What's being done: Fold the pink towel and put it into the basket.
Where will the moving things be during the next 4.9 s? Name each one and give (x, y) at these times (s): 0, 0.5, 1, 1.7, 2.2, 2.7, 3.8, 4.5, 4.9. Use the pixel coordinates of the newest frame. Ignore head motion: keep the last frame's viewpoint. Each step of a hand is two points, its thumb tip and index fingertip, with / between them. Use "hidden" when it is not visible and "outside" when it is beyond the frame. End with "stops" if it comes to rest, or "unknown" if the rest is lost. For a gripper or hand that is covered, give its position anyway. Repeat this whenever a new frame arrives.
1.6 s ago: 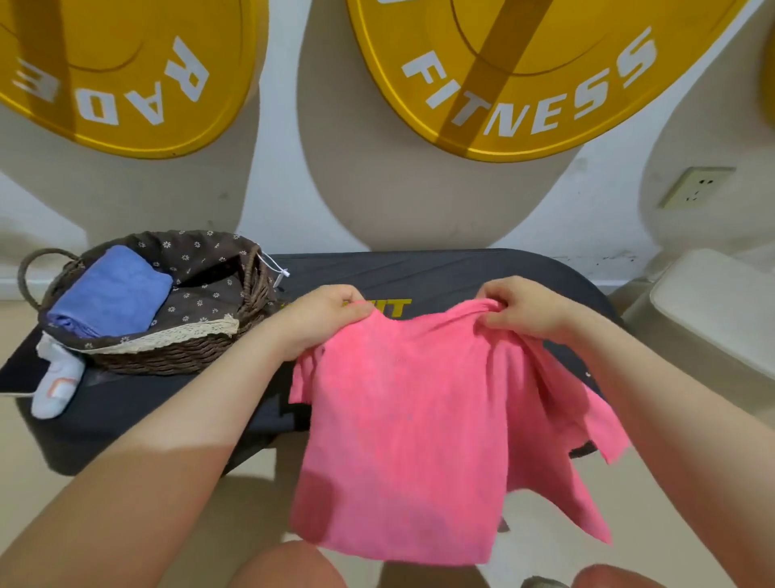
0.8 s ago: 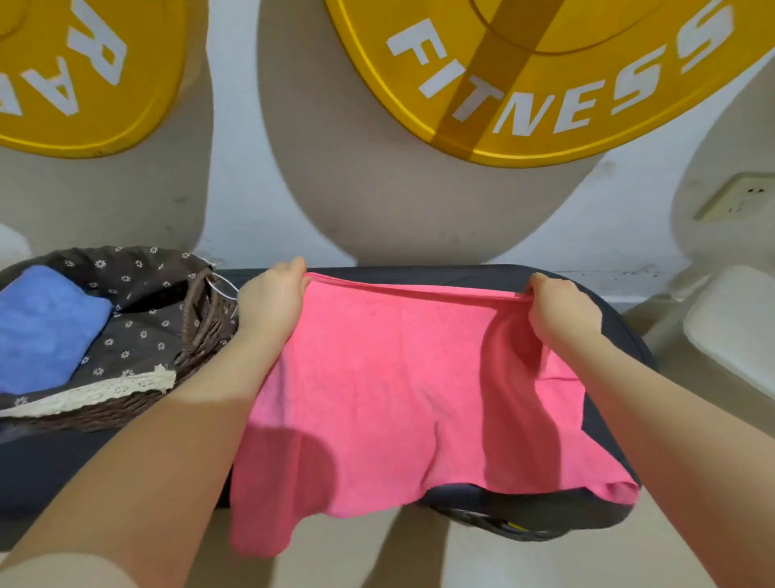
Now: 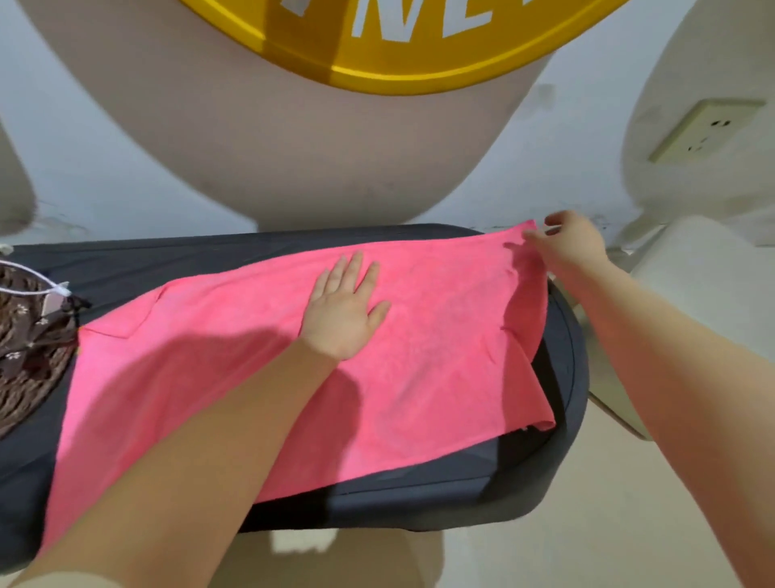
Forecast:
pink towel: (333, 370) (308, 362) (347, 382) (336, 361) (289, 329) (267, 398) (175, 398) (344, 350) (358, 373)
left hand: (384, 299)/(372, 258) (507, 430)/(529, 418) (616, 475)/(639, 449) (83, 431)/(63, 419) (92, 416)/(82, 418) (73, 454)/(46, 413) outside (423, 425)/(432, 398) (266, 289)/(282, 277)
right hand: (525, 227)/(546, 222) (525, 318)/(539, 321) (590, 329)/(593, 325) (164, 333)/(174, 313) (137, 301)/(138, 287) (120, 282)/(123, 250) (21, 199)/outside (420, 269)/(416, 230) (432, 268)/(429, 266)

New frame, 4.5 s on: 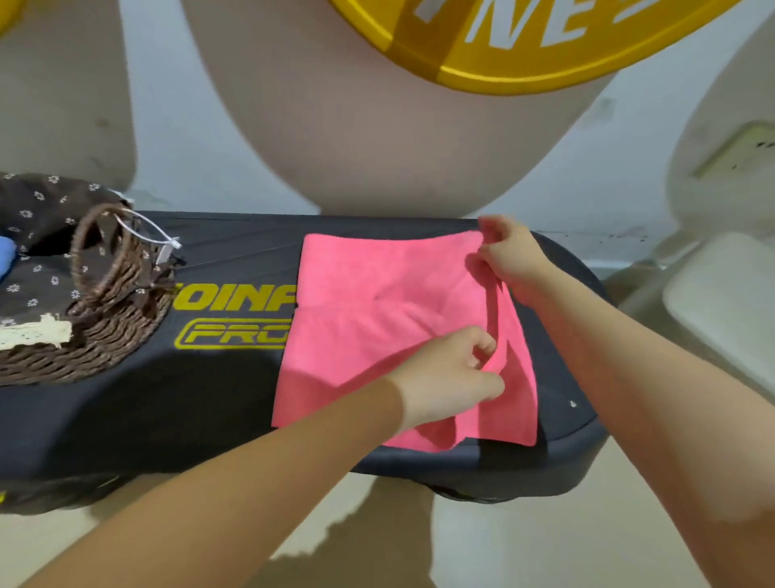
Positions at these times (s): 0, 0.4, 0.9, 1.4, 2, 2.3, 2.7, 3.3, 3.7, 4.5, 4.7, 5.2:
pink towel: (400, 327) (411, 349) (406, 353) (406, 354) (405, 324) (418, 309) (409, 312) (412, 306) (408, 307) stops
left hand: (498, 377)/(503, 357) (347, 259)/(358, 252) (316, 242)/(312, 239) (316, 229)/(315, 225) (310, 269)/(300, 267) (323, 346)/(302, 332) (339, 406)/(319, 332) (298, 393)/(304, 366) (275, 379)/(293, 374) (254, 390)/(278, 386) (286, 409)/(292, 388) (255, 403)/(267, 397)
right hand: (483, 254)/(479, 221) (489, 257)/(485, 256) (495, 239)/(484, 238) (491, 235)/(481, 230) (411, 265)/(408, 263) (362, 324)/(370, 313) (502, 368)/(511, 357) (534, 364)/(535, 365) (516, 361)/(520, 372) (502, 367)/(509, 362) (494, 375)/(500, 376) (513, 408)/(512, 408)

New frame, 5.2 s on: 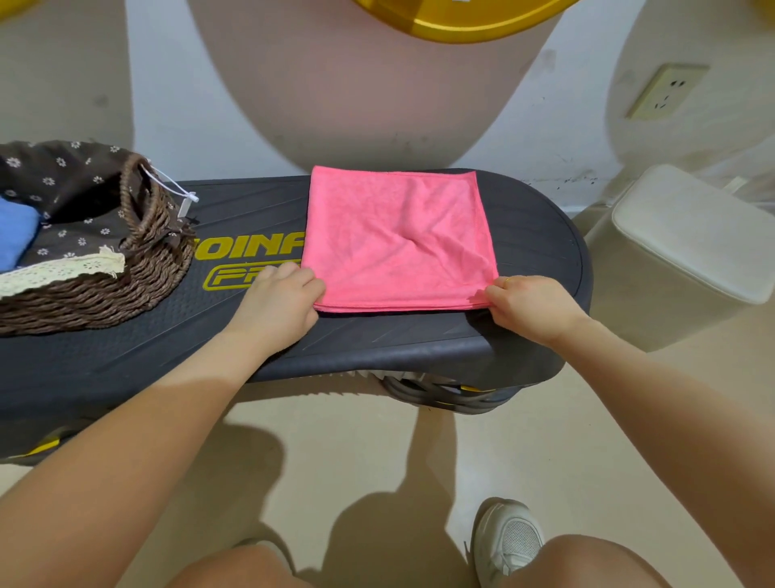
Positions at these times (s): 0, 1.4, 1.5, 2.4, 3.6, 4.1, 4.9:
pink towel: (400, 241) (397, 310) (396, 310) (386, 263) (393, 254) (391, 241) (391, 264)
left hand: (285, 325)/(296, 314) (354, 234)/(333, 206) (342, 222)/(329, 202) (351, 199)/(343, 172) (282, 343)/(309, 315) (306, 273)/(311, 276) (288, 228)/(300, 232)
right hand: (501, 305)/(500, 305) (490, 221)/(487, 215) (489, 221)/(483, 214) (398, 192)/(403, 182) (482, 325)/(474, 294) (490, 285)/(485, 280) (476, 229)/(468, 228)

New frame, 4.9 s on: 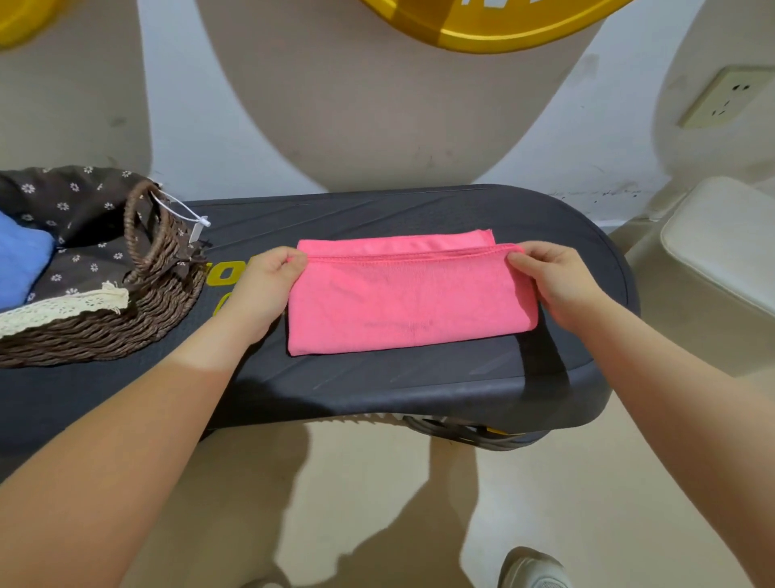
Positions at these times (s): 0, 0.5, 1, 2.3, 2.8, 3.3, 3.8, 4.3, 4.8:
pink towel: (412, 295) (409, 282) (394, 281) (403, 279) (362, 276) (359, 281) (363, 280) (384, 274) (402, 267)
left hand: (302, 255)/(314, 261) (303, 232)/(312, 241) (339, 247)/(349, 231) (464, 302)/(448, 244) (355, 245)/(365, 236) (329, 264)/(333, 242) (320, 271)/(293, 276) (354, 259)/(350, 245) (421, 247)/(413, 237)
right hand: (507, 257)/(498, 257) (498, 226)/(490, 232) (441, 235)/(443, 224) (474, 266)/(480, 264) (374, 266)/(377, 254) (347, 298)/(364, 243) (369, 281)/(374, 228) (354, 268)/(366, 237) (426, 272)/(417, 275)

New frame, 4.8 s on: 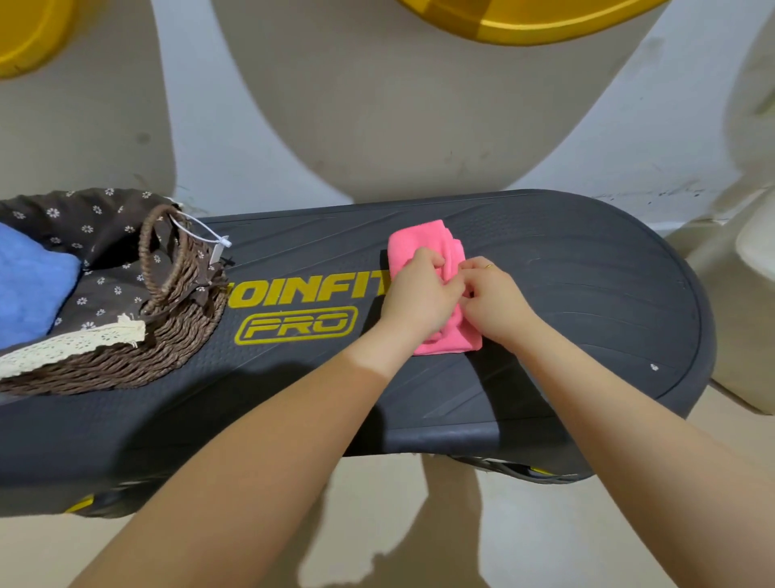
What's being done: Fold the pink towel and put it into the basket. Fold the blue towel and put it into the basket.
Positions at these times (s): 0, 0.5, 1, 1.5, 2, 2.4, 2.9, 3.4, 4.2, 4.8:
pink towel: (434, 287) (435, 295) (433, 296) (421, 281) (228, 242) (47, 277) (41, 284) (29, 283) (23, 289) (23, 289)
left hand: (455, 267)/(446, 255) (463, 316)/(426, 241) (408, 290)/(436, 263) (421, 309)/(420, 281) (190, 210)/(195, 151) outside outside (28, 334)/(73, 341) (40, 191)/(14, 206) (403, 185)/(400, 188)
right hand: (460, 292)/(450, 295) (441, 287)/(463, 254) (448, 309)/(443, 308) (450, 302)/(454, 289) (187, 178)/(205, 125) (28, 222)/(31, 222) (46, 247)/(46, 243) (90, 270)/(66, 269) (108, 150)/(97, 158) (470, 201)/(452, 206)

